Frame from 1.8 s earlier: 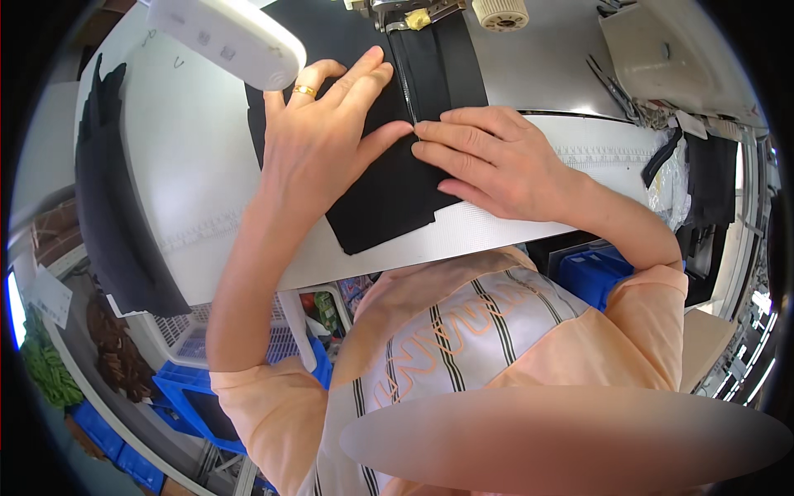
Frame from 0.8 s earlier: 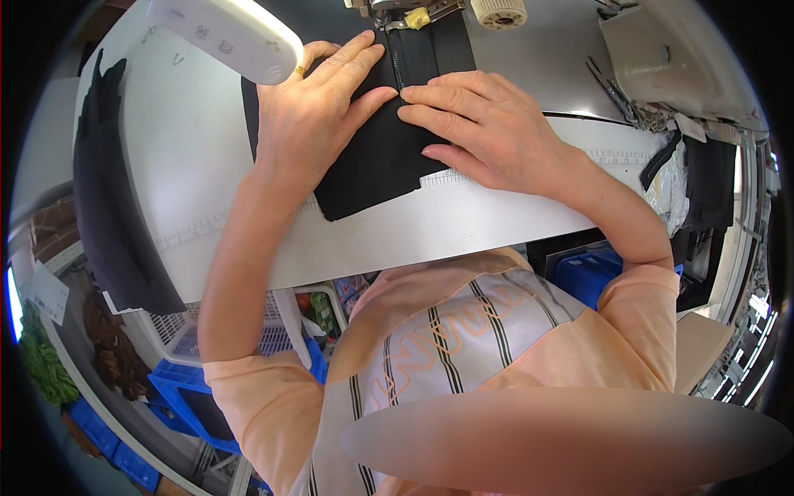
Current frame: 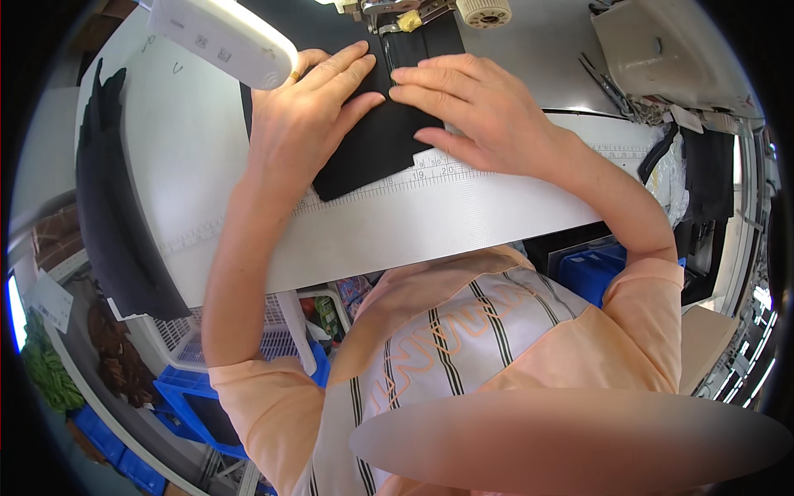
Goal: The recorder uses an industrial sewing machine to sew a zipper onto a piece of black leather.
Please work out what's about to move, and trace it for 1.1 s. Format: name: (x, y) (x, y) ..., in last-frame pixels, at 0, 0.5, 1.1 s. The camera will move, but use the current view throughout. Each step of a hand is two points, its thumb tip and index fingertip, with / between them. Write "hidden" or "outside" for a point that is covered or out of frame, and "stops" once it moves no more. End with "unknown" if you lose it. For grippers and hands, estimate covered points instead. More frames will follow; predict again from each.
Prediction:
black fabric panel with zipper: (378, 62) (354, 32) (330, 22)
left hand: (372, 101)/(365, 66) (379, 102)/(376, 65) (392, 94)/(390, 54)
right hand: (423, 132)/(401, 95) (413, 102)/(398, 63) (434, 17)/(420, 27)

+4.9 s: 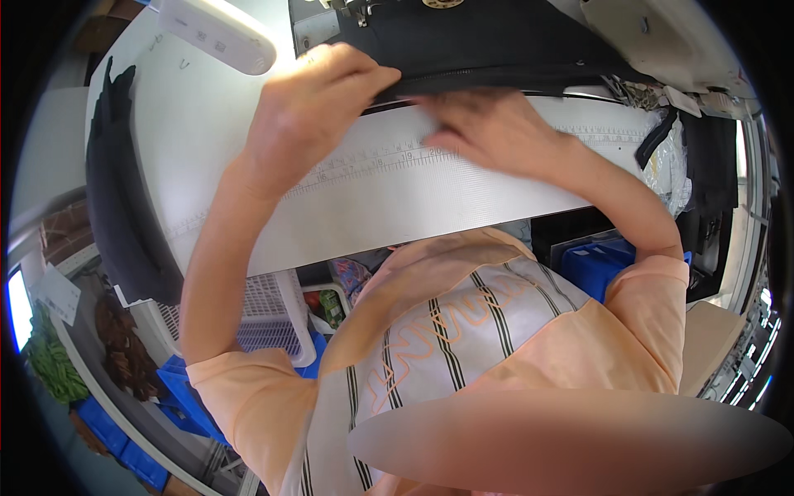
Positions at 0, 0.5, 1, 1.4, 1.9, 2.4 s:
black fabric panel with zipper: (478, 50) (455, 57) (481, 43) (466, 49) (443, 65) (488, 12)
left hand: (369, 90)/(377, 72) (359, 104)/(382, 75) (349, 74)/(366, 39) (354, 85)/(370, 56) (357, 108)/(374, 82) (343, 60)/(366, 34)
right hand: (429, 150)/(421, 107) (504, 18)/(498, 9) outside outside (445, 61)/(438, 12) (421, 71)/(400, 45)

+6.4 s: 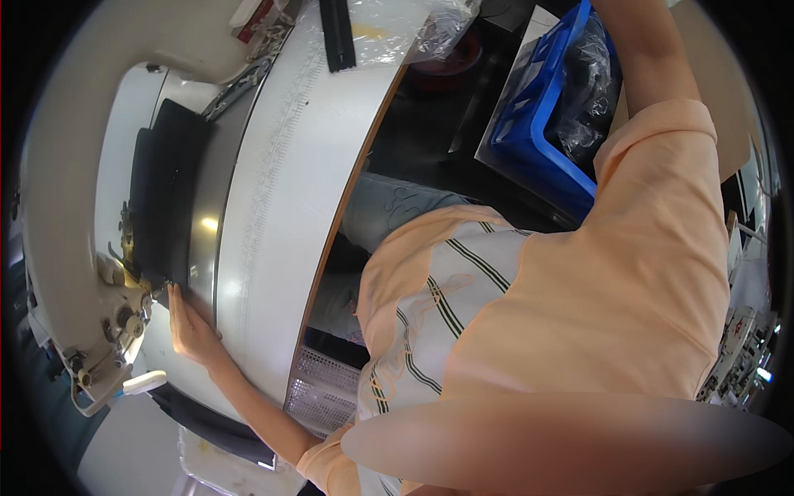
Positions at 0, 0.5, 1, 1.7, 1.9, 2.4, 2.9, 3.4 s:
black fabric panel with zipper: (164, 192) (184, 198) (171, 195) (173, 180) (171, 183) (168, 182) (167, 179) (184, 213)
left hand: (179, 300)/(173, 283) (191, 293)/(183, 280) (198, 293)/(180, 283) (193, 269)/(179, 260) (193, 268)/(178, 258) (189, 267)/(177, 259) (187, 270)/(177, 259) (184, 274)/(178, 259)

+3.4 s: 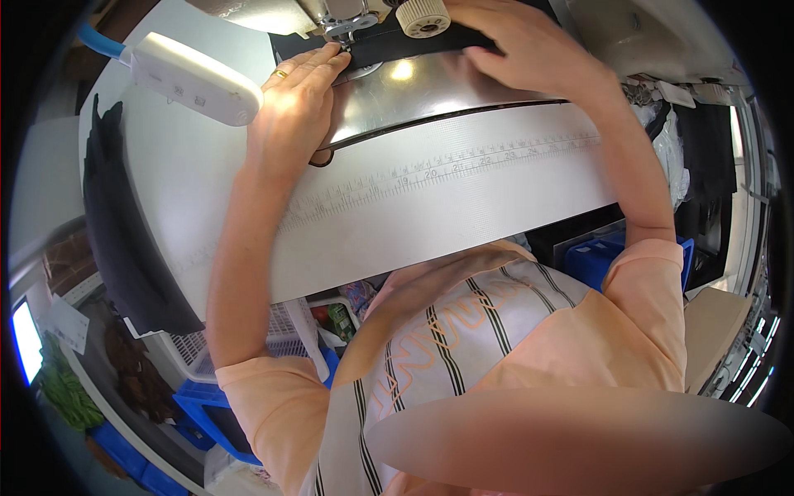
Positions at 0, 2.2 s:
black fabric panel with zipper: (428, 40) (450, 138)
left hand: (324, 74)/(344, 55) (379, 112)/(364, 68)

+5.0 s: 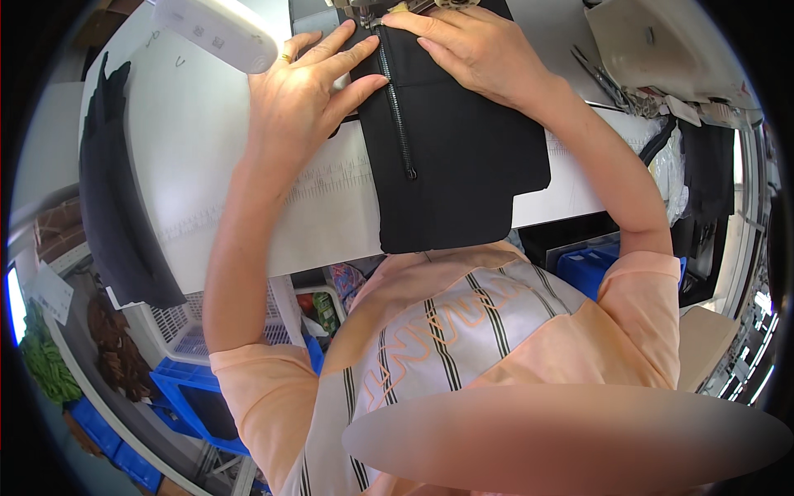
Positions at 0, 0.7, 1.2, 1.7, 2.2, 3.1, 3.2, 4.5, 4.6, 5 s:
black fabric panel with zipper: (444, 122) (449, 116) (457, 104) (462, 129) (449, 90) (447, 112) (447, 111) (445, 74) (440, 65) (430, 40)
left hand: (377, 87)/(369, 47) (392, 229)/(415, 194) (415, 168)/(394, 162) (411, 202)/(409, 177) (398, 215)/(413, 185) (383, 139)/(363, 105) (380, 134)/(364, 102) (368, 95)/(367, 61) (366, 89)/(367, 55) (370, 80)/(368, 55)
right hand: (427, 45)/(400, 17) (473, 233)/(468, 204) (495, 294)/(502, 271) (478, 224)/(486, 198) (423, 152)/(416, 142) (450, 199)/(411, 182) (450, 199)/(411, 183) (445, 156)/(410, 140) (438, 146)/(408, 130) (430, 109)/(399, 92)

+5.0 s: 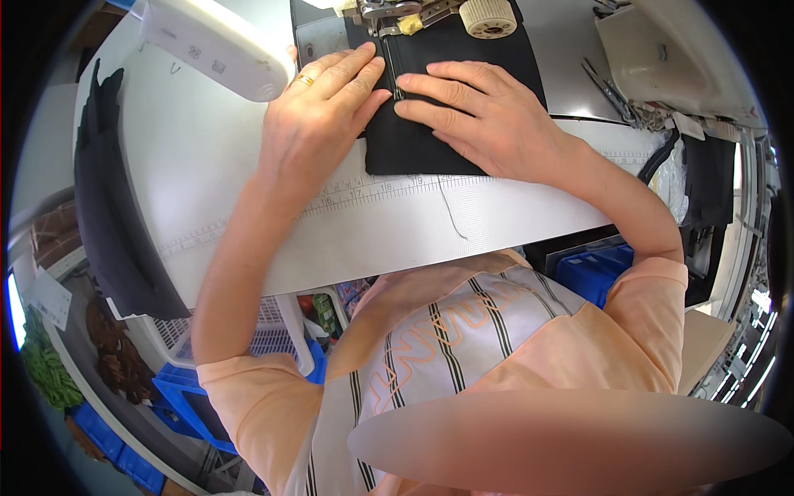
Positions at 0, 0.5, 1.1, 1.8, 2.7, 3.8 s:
black fabric panel with zipper: (440, 52) (424, 79) (413, 83) (440, 46) (470, 102) (443, 109)
left hand: (377, 91)/(375, 67) (386, 98)/(382, 67) (382, 94)/(378, 65) (371, 70)/(371, 48) (358, 82)/(356, 54) (394, 110)/(381, 63)
right hand: (438, 123)/(408, 106) (433, 82)/(410, 60) (415, 79)/(400, 55) (517, 17)/(518, 0) (570, 150)/(590, 165) (440, 66)/(408, 48)

